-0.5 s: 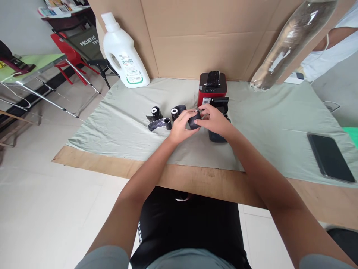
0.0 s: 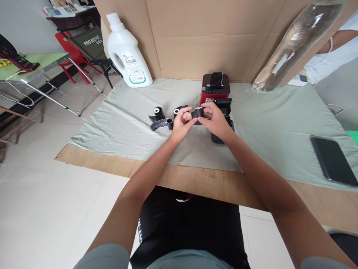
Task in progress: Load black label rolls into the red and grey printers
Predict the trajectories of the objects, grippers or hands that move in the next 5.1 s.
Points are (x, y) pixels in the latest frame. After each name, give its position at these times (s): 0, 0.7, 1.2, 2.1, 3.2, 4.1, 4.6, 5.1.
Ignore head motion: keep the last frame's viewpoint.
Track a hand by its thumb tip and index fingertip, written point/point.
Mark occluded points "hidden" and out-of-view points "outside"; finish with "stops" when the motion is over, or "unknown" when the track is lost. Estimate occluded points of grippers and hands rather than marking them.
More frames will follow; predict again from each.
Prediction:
black label roll: (197, 114) (196, 116) (196, 119) (194, 118) hidden (187, 113) stops
black label roll: (178, 113) (178, 113) (178, 113) (178, 113) (175, 112) (223, 110) (223, 112) hidden
left hand: (198, 119)/(192, 109) (194, 118)/(190, 110) (194, 120)/(191, 113) (196, 122)/(195, 118) (199, 135)/(190, 136) (195, 129)/(187, 131) (197, 129)/(189, 131) (217, 142)/(225, 135)
right hand: (198, 119)/(201, 108) (197, 120)/(203, 111) (197, 124)/(203, 118) (195, 121)/(191, 114) (176, 117)/(176, 113) (225, 120)/(227, 116) (227, 120)/(228, 119) (243, 107)/(230, 108)

